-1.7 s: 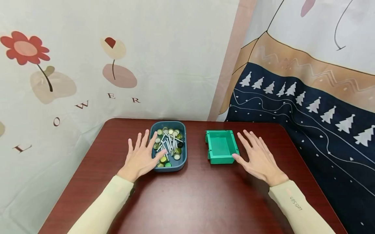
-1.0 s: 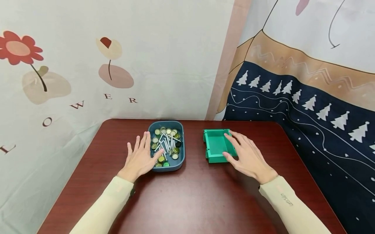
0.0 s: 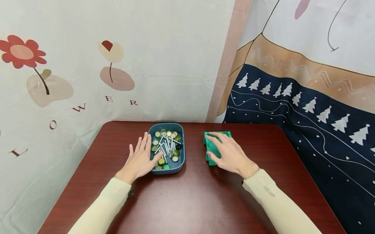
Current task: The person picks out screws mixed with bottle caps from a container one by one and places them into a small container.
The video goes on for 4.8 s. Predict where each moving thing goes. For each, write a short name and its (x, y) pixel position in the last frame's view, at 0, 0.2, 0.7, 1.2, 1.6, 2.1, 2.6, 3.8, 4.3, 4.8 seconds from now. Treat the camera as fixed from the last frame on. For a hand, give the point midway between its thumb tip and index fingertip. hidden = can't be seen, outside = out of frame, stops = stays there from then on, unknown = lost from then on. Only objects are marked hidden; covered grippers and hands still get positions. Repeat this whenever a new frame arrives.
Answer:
right hand: (201, 144) (199, 145) (188, 143) (177, 146) (169, 146) (161, 147) (156, 151) (159, 152) (160, 153) (161, 148)

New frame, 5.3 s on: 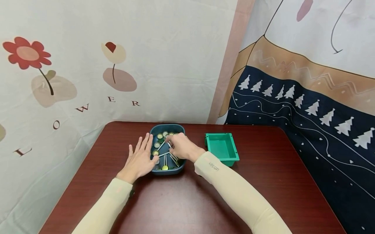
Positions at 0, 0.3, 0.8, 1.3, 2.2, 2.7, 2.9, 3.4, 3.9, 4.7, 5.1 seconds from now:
long silver screw: (170, 144) (171, 143) (177, 144) (188, 142) (214, 141) (218, 146) (219, 148) hidden hidden hidden hidden
right hand: (162, 145) (163, 144) (169, 141) (179, 139) (206, 137) (210, 143) (210, 145) (208, 144) (194, 138) (164, 148) (163, 153)

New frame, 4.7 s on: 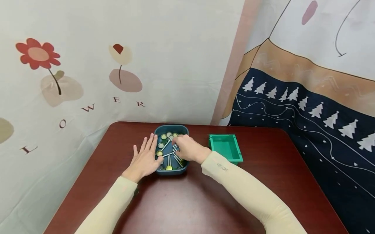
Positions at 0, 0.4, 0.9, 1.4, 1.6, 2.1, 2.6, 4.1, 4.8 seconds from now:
long silver screw: hidden hidden hidden hidden hidden (172, 152) (177, 150) (193, 146) (201, 145)
right hand: (169, 148) (167, 153) (167, 156) (164, 154) (165, 155) (164, 152) (167, 149) (183, 144) (191, 142)

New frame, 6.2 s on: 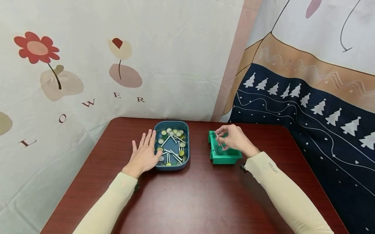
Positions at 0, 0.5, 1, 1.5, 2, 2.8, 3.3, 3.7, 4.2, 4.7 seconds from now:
long silver screw: (220, 142) (221, 145) (216, 146) stops
right hand: (211, 137) (212, 141) (211, 143) (210, 140) (206, 136) (184, 140) (173, 144) (167, 148) (164, 153) (166, 156)

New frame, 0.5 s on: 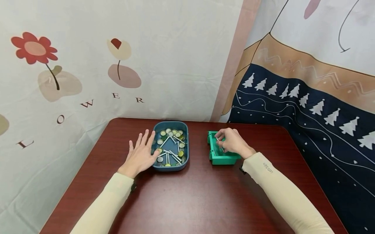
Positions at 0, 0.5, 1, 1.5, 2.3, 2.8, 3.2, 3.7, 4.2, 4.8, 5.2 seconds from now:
right hand: (211, 141) (210, 144) (210, 140) (206, 136) (184, 140) (172, 144) (167, 149) (163, 154) (165, 156) (165, 156) (164, 153)

